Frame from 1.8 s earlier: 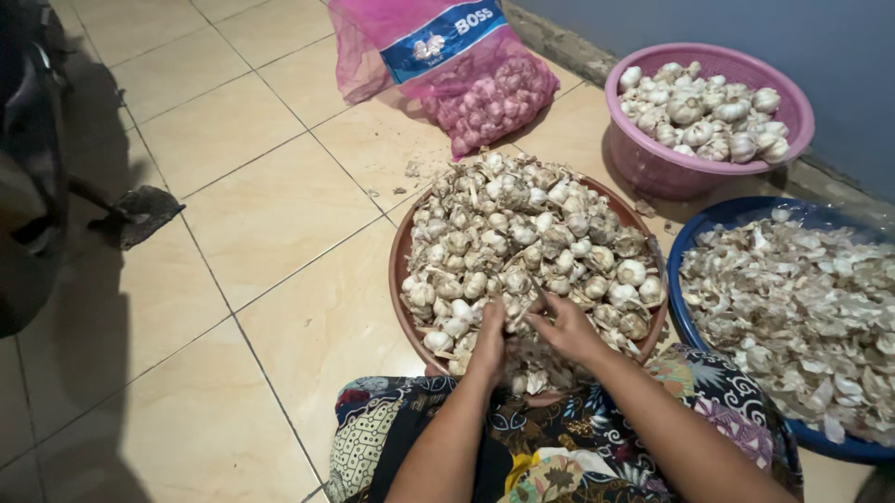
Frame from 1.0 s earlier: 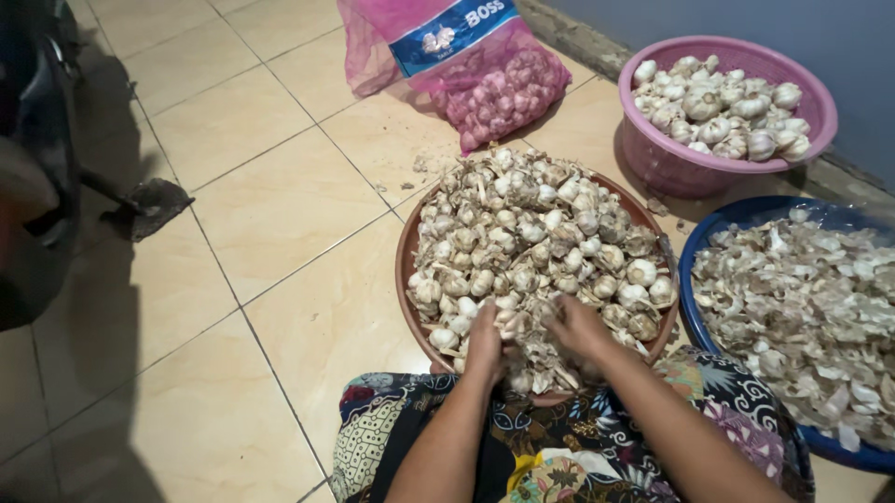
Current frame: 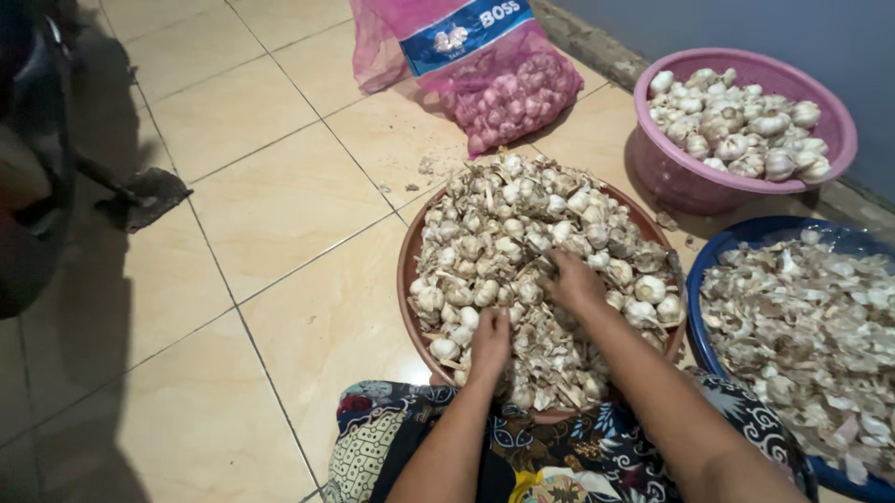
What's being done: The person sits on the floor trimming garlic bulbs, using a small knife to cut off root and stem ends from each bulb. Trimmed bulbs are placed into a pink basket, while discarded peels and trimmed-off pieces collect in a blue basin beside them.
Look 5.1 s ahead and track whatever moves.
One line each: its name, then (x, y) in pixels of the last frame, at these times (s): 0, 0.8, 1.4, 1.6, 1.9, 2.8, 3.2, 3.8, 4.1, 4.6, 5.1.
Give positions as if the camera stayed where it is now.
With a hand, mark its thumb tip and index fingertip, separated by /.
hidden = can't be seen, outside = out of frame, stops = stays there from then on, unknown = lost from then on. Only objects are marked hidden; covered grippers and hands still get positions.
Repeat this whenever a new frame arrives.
small green-handled knife: hidden hidden (521, 336) (524, 337) (531, 326) (546, 337) (558, 330) (558, 332) (565, 324) hidden hidden
garlic bulb: hidden (505, 322) (520, 347) (519, 348) (529, 347) (516, 341) (527, 348) (520, 346) (515, 338) (518, 331) (527, 330)
left hand: (505, 309)/(501, 314) (512, 326)/(499, 317) (505, 330)/(518, 338) (508, 330)/(523, 344) (535, 344)/(527, 336) (508, 327)/(508, 331) (525, 341)/(516, 326) (517, 326)/(518, 333) (506, 331)/(511, 325) (526, 336)/(515, 315) (526, 333)/(521, 326)
right hand: (533, 278)/(543, 246) (545, 314)/(542, 298) (534, 353)/(523, 325) (531, 349)/(525, 329) (536, 323)/(529, 320) (514, 347)/(519, 330) (530, 331)/(531, 329) (523, 339)/(527, 326) (540, 327)/(539, 307) (551, 345)/(539, 313) (550, 335)/(535, 314)

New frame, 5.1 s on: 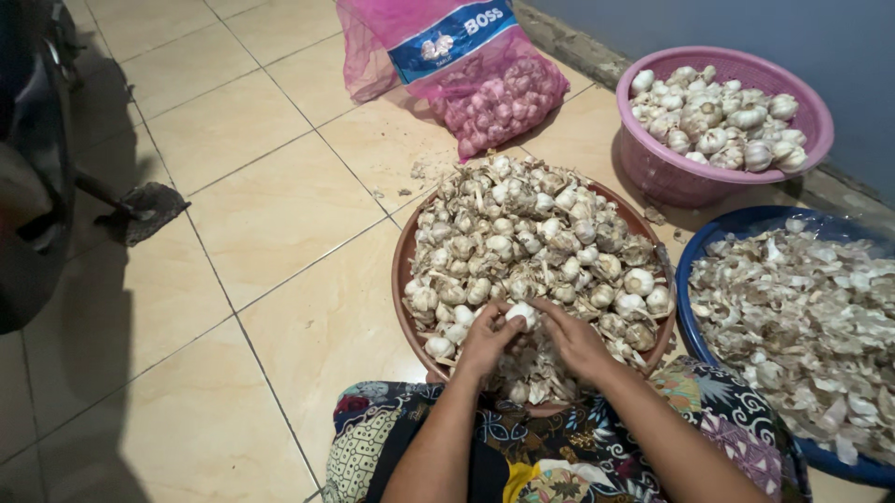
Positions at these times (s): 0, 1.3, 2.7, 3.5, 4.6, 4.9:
small green-handled knife: hidden (565, 314) hidden (525, 322) (547, 314) (561, 315)
garlic bulb: hidden hidden (576, 295) (513, 326) (556, 350) (516, 308)
left hand: (519, 318)/(515, 312) (523, 323)/(518, 314) (529, 326)/(523, 318) (502, 312)/(506, 303) (566, 358)/(555, 329) (512, 311)/(507, 289)
right hand: (541, 317)/(527, 299) (538, 313)/(539, 291) (564, 308)/(580, 287) (537, 331)/(533, 321) (548, 298)/(534, 317) (536, 306)/(531, 289)

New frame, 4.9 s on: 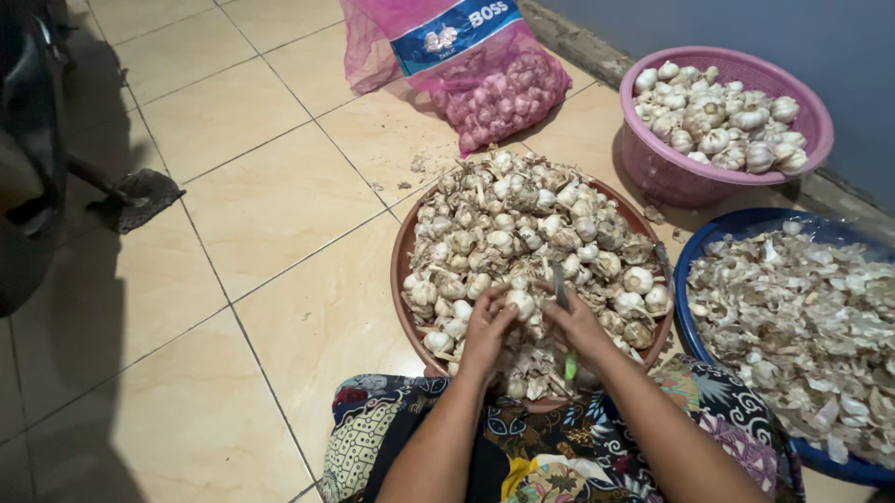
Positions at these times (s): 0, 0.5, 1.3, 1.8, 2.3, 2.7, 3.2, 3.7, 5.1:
small green-handled knife: (564, 310) (547, 304) (546, 308) (566, 301) (557, 309) (543, 323) (573, 313) (563, 290) (519, 298)
garlic bulb: (519, 303) (509, 322) (519, 333) (511, 314) (521, 329) (517, 327) (551, 316) hidden hidden
left hand: (515, 306)/(510, 284) (498, 309)/(501, 309) (510, 309)/(511, 315) (517, 312)/(512, 306) (514, 310)/(520, 316) (522, 316)/(517, 318) (522, 314)/(520, 320) (544, 325)/(536, 302) (533, 332)/(523, 325)
right hand: (539, 301)/(534, 284) (530, 311)/(529, 305) (522, 312)/(523, 317) (542, 303)/(542, 303) (530, 312)/(529, 306) (519, 342)/(523, 314) (539, 324)/(557, 302) (557, 265)/(540, 269) (551, 296)/(553, 289)

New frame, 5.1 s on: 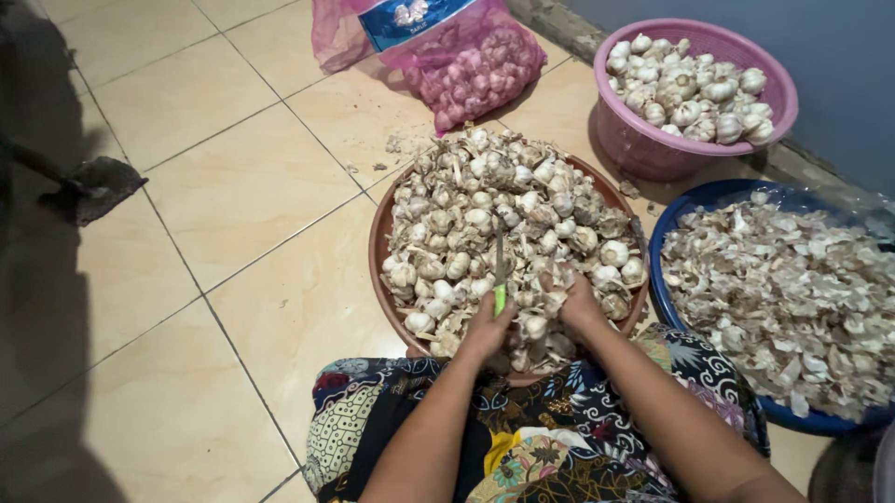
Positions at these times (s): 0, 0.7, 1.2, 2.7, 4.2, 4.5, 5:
small green-handled knife: (499, 271) (472, 262) (442, 254) (471, 270) hidden hidden hidden
handful of garlic peels: (562, 286) (744, 244) hidden hidden hidden hidden hidden
left hand: (513, 303)/(503, 297) (489, 294)/(476, 282) (459, 285)/(449, 280) (491, 301)/(486, 280) (498, 295)/(488, 275) (501, 300)/(491, 287) (496, 291)/(493, 290)
right hand: (530, 265)/(531, 259) (698, 235)/(775, 212) (557, 307)/(559, 302) (526, 292)/(518, 277) (527, 282)/(514, 271) (517, 298)/(508, 279) (507, 288)/(509, 282)

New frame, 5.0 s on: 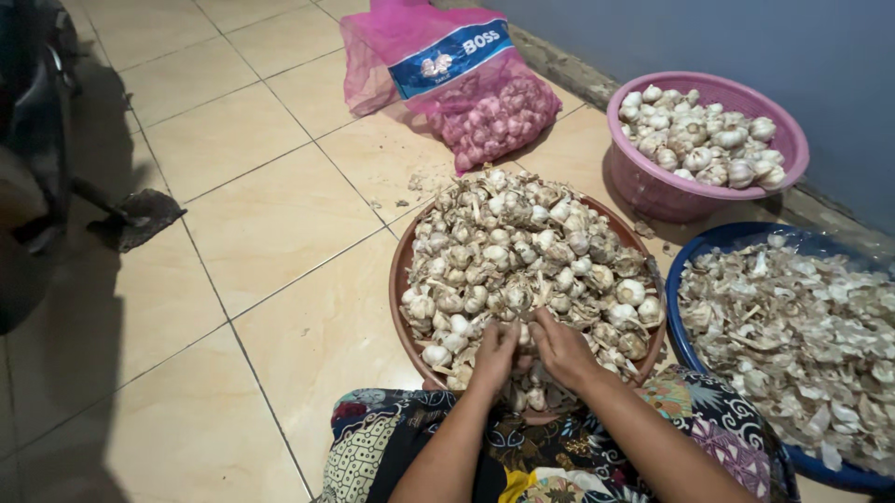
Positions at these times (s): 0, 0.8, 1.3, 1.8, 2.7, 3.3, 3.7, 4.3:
small green-handled knife: hidden (562, 341) (544, 321) (551, 313) (540, 325) (562, 330) (565, 340) (577, 329)
left hand: (518, 328)/(514, 327) (519, 336)/(517, 319) (507, 324)/(512, 330) (511, 324)/(514, 323) (512, 324)/(517, 334) (536, 354)/(517, 334) (537, 354)/(520, 334) (533, 345)/(525, 323)
right hand: (529, 324)/(531, 319) (550, 301)/(536, 307) (517, 329)/(528, 304) (526, 322)/(529, 312) (516, 344)/(522, 336) (531, 329)/(534, 321) (536, 333)/(538, 327) (551, 319)/(545, 331)

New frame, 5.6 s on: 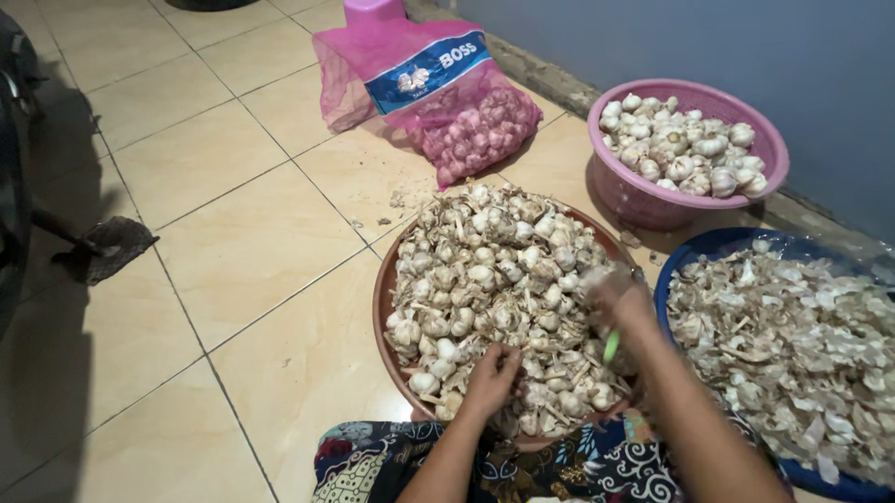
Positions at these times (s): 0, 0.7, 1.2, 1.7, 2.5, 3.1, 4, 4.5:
small green-handled knife: (618, 307) hidden hidden hidden hidden (519, 330) (539, 352) (532, 357)
garlic bulb: hidden hidden hidden (491, 345) (506, 359) (502, 364) (505, 358) (498, 375)
left hand: (519, 353)/(519, 357) (479, 351)/(475, 349) (484, 343)/(476, 334) (500, 351)/(485, 331) (517, 370)/(496, 355) (488, 352)/(502, 346) (504, 356)/(494, 343) (491, 357)/(489, 359)
right hand: (597, 277)/(597, 274) (528, 377)/(528, 360) (495, 311)/(501, 295) (522, 329)/(502, 313) (510, 338)/(506, 341) (521, 324)/(526, 331) (510, 351)/(513, 347) (500, 361)/(510, 346)

